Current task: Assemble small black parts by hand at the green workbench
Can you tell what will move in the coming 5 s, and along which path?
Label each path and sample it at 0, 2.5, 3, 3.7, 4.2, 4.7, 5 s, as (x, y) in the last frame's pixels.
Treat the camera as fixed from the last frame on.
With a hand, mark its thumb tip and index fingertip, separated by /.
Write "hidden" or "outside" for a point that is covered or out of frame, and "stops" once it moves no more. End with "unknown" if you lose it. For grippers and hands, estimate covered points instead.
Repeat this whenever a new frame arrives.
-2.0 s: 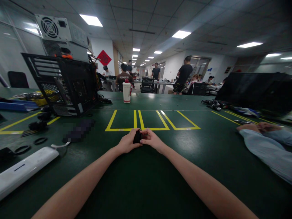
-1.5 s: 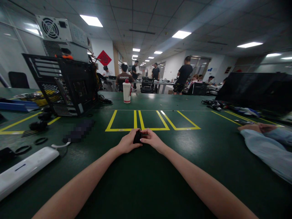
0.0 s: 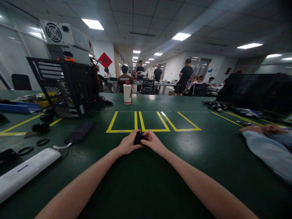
small black plastic part: (138, 139) hidden hidden (130, 137) (140, 135) (140, 138) (139, 138)
right hand: (143, 142)/(144, 136) (163, 143)/(162, 142) (163, 143)/(162, 142) (143, 137)/(142, 134) (143, 135)/(143, 131) (143, 141)/(143, 134) (143, 143)/(143, 135)

